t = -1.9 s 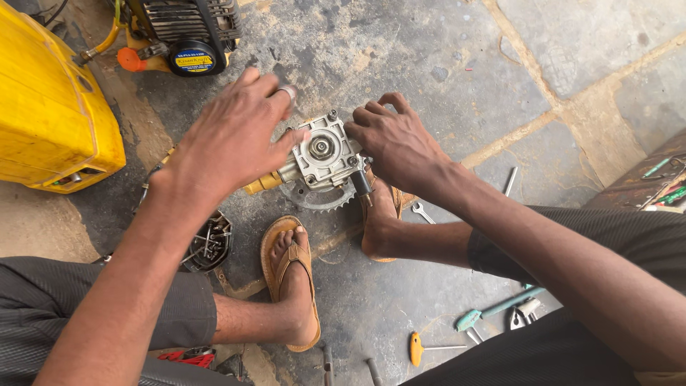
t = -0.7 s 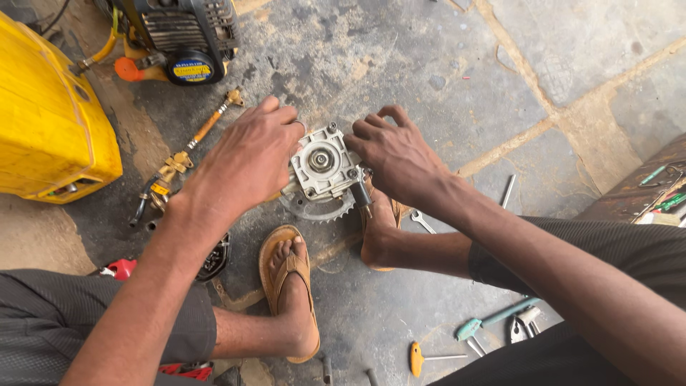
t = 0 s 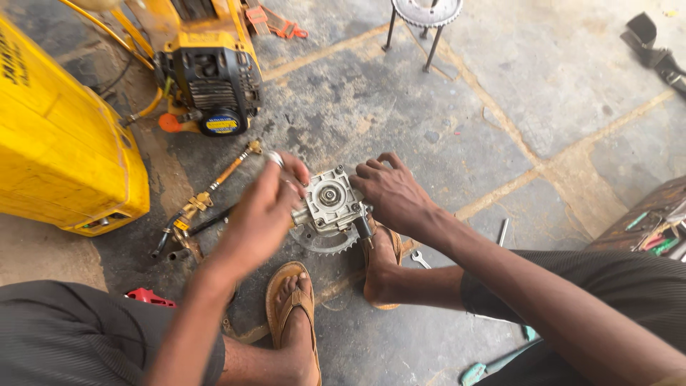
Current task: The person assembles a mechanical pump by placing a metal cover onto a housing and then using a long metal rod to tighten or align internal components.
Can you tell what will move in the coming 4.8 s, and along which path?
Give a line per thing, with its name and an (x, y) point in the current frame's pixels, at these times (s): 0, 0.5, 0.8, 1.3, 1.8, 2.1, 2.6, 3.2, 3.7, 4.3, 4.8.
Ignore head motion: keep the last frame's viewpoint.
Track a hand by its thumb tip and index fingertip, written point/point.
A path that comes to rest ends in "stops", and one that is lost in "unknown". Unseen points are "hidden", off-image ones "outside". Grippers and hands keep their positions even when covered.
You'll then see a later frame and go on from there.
silver pump housing with brass fittings: (330, 198) (328, 198) (328, 200) (326, 200) (329, 200) (328, 200) (329, 200) (328, 200) (328, 202) (327, 209) (329, 214)
left hand: (301, 177)/(304, 178) (304, 239)/(303, 228) (308, 232)/(313, 215) (315, 238)/(322, 226) (322, 235)/(317, 214) (321, 228)/(314, 219) (326, 229)/(317, 211) (324, 225)/(316, 216) (329, 232)/(310, 208) (324, 239)/(320, 225) (328, 251)/(319, 238)
right hand: (373, 198)/(355, 186) (368, 203)/(356, 190) (367, 205)/(357, 191) (370, 204)/(352, 185) (366, 201)/(353, 188) (367, 199)/(352, 186) (366, 200)/(348, 184) (360, 204)/(346, 184) (363, 204)/(348, 185) (364, 206)/(348, 187) (372, 210)/(351, 197)

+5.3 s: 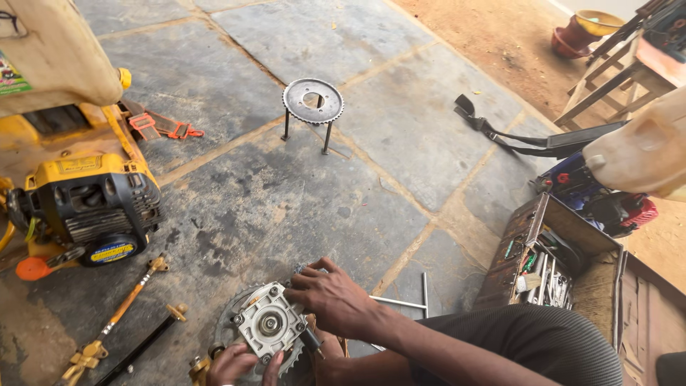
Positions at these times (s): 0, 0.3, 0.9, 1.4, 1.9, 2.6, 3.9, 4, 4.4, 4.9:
silver pump housing with brass fittings: (270, 324) (270, 322) (271, 321) (271, 322) (270, 319) (268, 321) (279, 320) (284, 321) (261, 320) (262, 323)
left hand: (275, 359)/(247, 348) (273, 360)/(262, 343) (275, 357)/(269, 349) (275, 369)/(263, 350) (278, 362)/(262, 352) (271, 358)/(260, 337) (264, 294)/(263, 280) (273, 299)/(280, 275) (302, 341)/(240, 292) (296, 339)/(246, 290)
right hand: (312, 308)/(287, 299) (316, 305)/(284, 292) (308, 307)/(287, 296) (304, 309)/(286, 296) (304, 310)/(283, 291) (305, 312)/(284, 293) (307, 300)/(285, 293) (306, 301)/(285, 294) (305, 307)/(281, 289) (499, 211)/(482, 200)

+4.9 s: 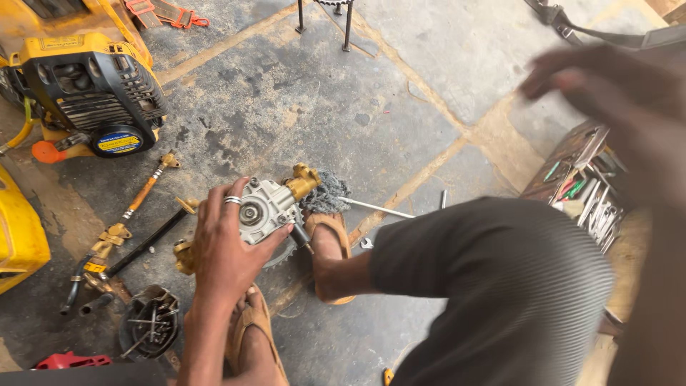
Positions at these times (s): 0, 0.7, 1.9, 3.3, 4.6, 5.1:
silver pump housing with brass fittings: (257, 212) (285, 206) (287, 198) (291, 195) stops
long metal T-handle socket wrench: (386, 210) (412, 209) (424, 84) (410, 75) (248, 126) (252, 114)
left hand: (290, 231)/(242, 180) (310, 224)/(260, 179) (319, 218)/(271, 163) (321, 213)/(278, 157) stops
right hand: (527, 99)/(509, 87) (451, 212)/(448, 204) (311, 224)/(304, 238) (283, 259)/(288, 267) (180, 80)/(191, 60) outside

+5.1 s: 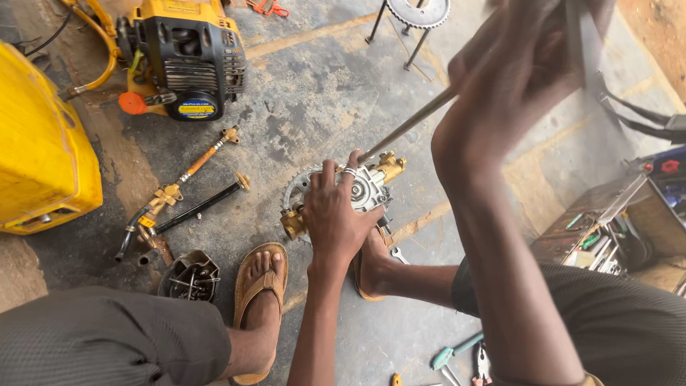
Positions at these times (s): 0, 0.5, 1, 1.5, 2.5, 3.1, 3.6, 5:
silver pump housing with brass fittings: (358, 192) (358, 191) (359, 193) (361, 190) (362, 189) (360, 192) (359, 190) (342, 195)
long metal T-handle socket wrench: (418, 117) (421, 109) (409, 105) (420, 80) (426, 90) (410, 110) (414, 108) (417, 101)
left hand: (382, 216)/(350, 154) (383, 211)/(351, 151) (384, 214)/(353, 168) (383, 212)/(353, 169) (385, 213)/(353, 155) (383, 216)/(348, 158) (383, 213)/(332, 158) (365, 207)/(329, 165)
right hand: (502, 1)/(494, 25) (357, 180)/(356, 195) (450, 63)/(434, 100) (589, 12)/(523, 72) (406, 141)/(398, 132) (508, 2)/(459, 1) outside (404, 5)/(432, 16)

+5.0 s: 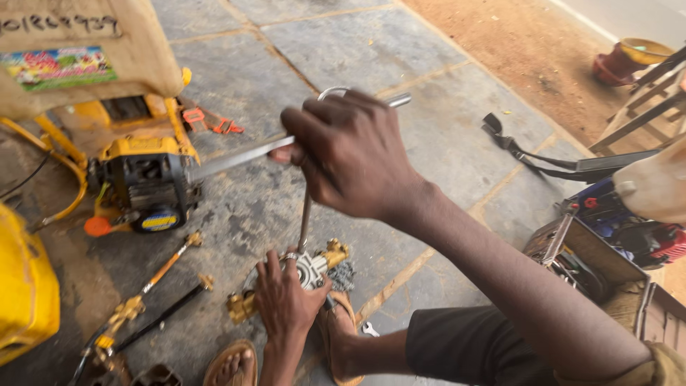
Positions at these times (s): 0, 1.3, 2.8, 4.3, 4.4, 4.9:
silver pump housing with brass fittings: (304, 274) (305, 263) (303, 262) (309, 258) stops
long metal T-handle socket wrench: (308, 204) (311, 204) (341, 196) (380, 244) (377, 243) (380, 233)
left hand: (327, 282)/(289, 249) (330, 277)/(293, 242) (324, 292)/(294, 231) (305, 293)/(300, 224) (306, 293)/(300, 224) (310, 293)/(301, 225)
right hand: (275, 150)/(310, 145) (284, 85)/(317, 116) (322, 105)/(347, 111) (381, 246)/(382, 225) (374, 252)/(376, 231) (375, 250)/(376, 230)

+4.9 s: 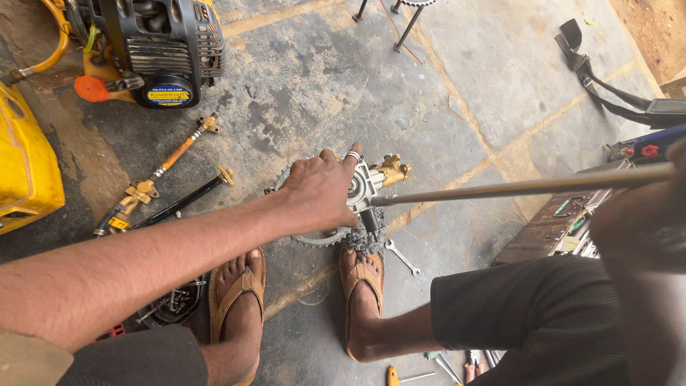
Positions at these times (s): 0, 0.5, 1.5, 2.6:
long metal T-handle socket wrench: (509, 189) (518, 172) (491, 188) (501, 157)
left hand: (354, 227)/(350, 146) (351, 225)/(349, 146) (346, 221)/(348, 142) (342, 216)/(346, 141)
right hand: (496, 210)/(502, 183) (495, 195)/(497, 169) (618, 107)/(610, 97) (629, 81)/(617, 59)

